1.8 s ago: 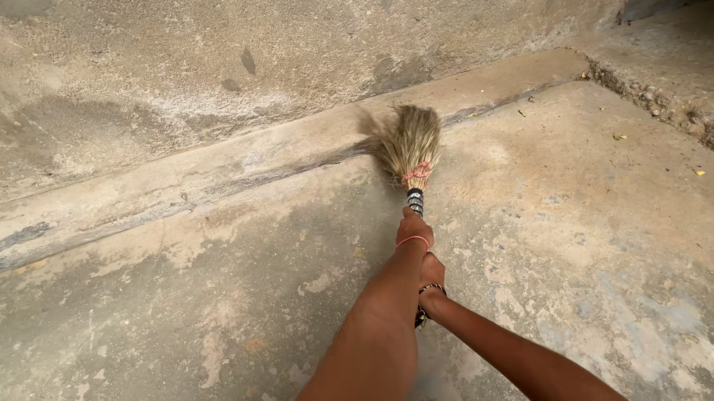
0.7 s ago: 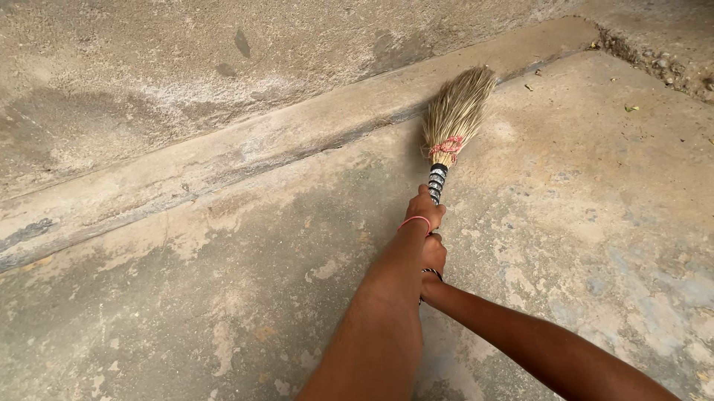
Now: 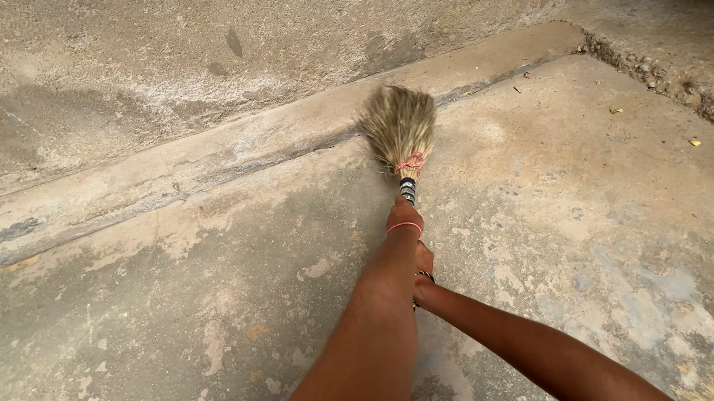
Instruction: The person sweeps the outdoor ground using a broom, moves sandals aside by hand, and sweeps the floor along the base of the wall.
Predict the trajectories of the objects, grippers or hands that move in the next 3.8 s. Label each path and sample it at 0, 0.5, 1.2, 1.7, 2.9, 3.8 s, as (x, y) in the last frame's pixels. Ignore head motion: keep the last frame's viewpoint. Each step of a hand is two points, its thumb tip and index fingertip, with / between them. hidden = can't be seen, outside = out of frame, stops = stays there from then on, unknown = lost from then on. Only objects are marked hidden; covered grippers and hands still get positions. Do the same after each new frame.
straw hand broom with wrapped handle: (408, 179) (431, 126) (444, 160) (426, 179) (411, 152) (445, 182)
left hand: (412, 211)/(399, 202) (437, 175)/(424, 160) (427, 194)/(421, 183) (419, 201)/(406, 190) (412, 190)/(408, 178) (411, 215)/(423, 193)
right hand: (377, 276)/(385, 281) (395, 222)/(415, 222) (358, 221)/(366, 228) (394, 232)/(392, 238) (504, 228)/(519, 215) (514, 211)/(532, 200)

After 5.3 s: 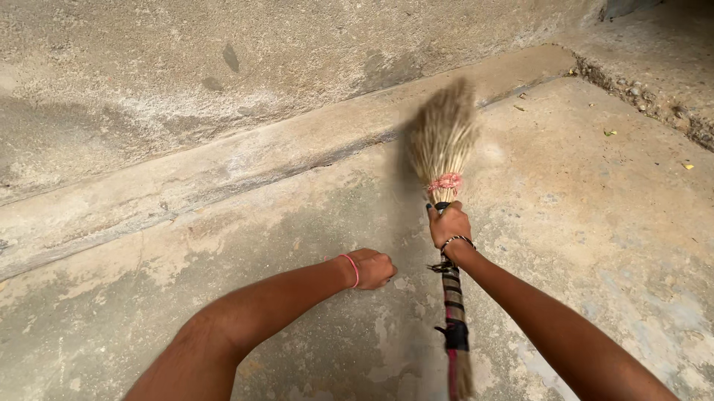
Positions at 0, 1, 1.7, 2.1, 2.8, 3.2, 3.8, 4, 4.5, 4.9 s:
straw hand broom with wrapped handle: (444, 205) (447, 184) (421, 181) (502, 134) (430, 156) (442, 130) (427, 142) (404, 143) (418, 143) (386, 173)
left hand: (382, 281)/(381, 277) (391, 188)/(377, 184) (340, 217)/(339, 225) (290, 205)/(294, 215) (286, 201)/(285, 219) (299, 186)/(299, 203) (311, 177)/(310, 193) (298, 167)/(296, 183) (298, 154)/(293, 175) (333, 107)/(325, 127)
right hand: (428, 209)/(447, 214) (440, 193)/(460, 189) (415, 186)/(426, 186) (487, 140)/(506, 145) (411, 162)/(420, 172) (431, 134)/(439, 143) (412, 149)/(421, 159) (400, 156)/(410, 152) (400, 150)/(414, 152) (393, 185)/(393, 171)

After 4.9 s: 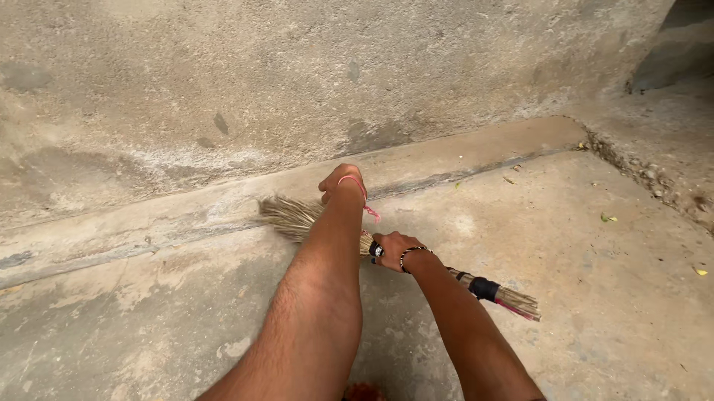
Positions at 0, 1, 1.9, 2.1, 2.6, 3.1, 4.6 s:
straw hand broom with wrapped handle: (375, 247) (531, 342) (648, 370) (615, 290) (379, 187) (341, 175) (416, 269)
left hand: (333, 180)/(325, 197) (394, 229)/(375, 236) (548, 281)/(540, 301) (595, 281)/(599, 307) (368, 204)/(370, 185) (336, 197)/(335, 180) (390, 281)/(393, 287)
right hand: (379, 261)/(383, 246) (526, 350)/(536, 347) (628, 360)/(651, 383) (598, 314)/(630, 293) (509, 300)/(504, 280) (485, 285)/(497, 261) (444, 302)/(443, 298)

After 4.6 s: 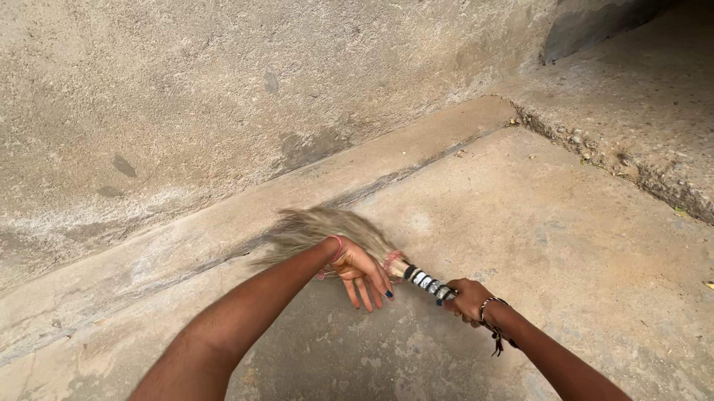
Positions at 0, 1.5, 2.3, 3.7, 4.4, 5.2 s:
straw hand broom with wrapped handle: (409, 272) (474, 243) (452, 207) (457, 173) (440, 208) (392, 238)
left hand: (385, 294)/(389, 298) (423, 222)/(408, 233) (422, 250)/(411, 268) (352, 222)/(349, 234) (364, 214)/(364, 231) (372, 169)/(367, 188)
right hand: (445, 302)/(442, 298) (501, 278)/(502, 284) (493, 232)/(496, 236) (466, 196)/(480, 204) (471, 230)/(480, 231) (429, 242)/(436, 235)

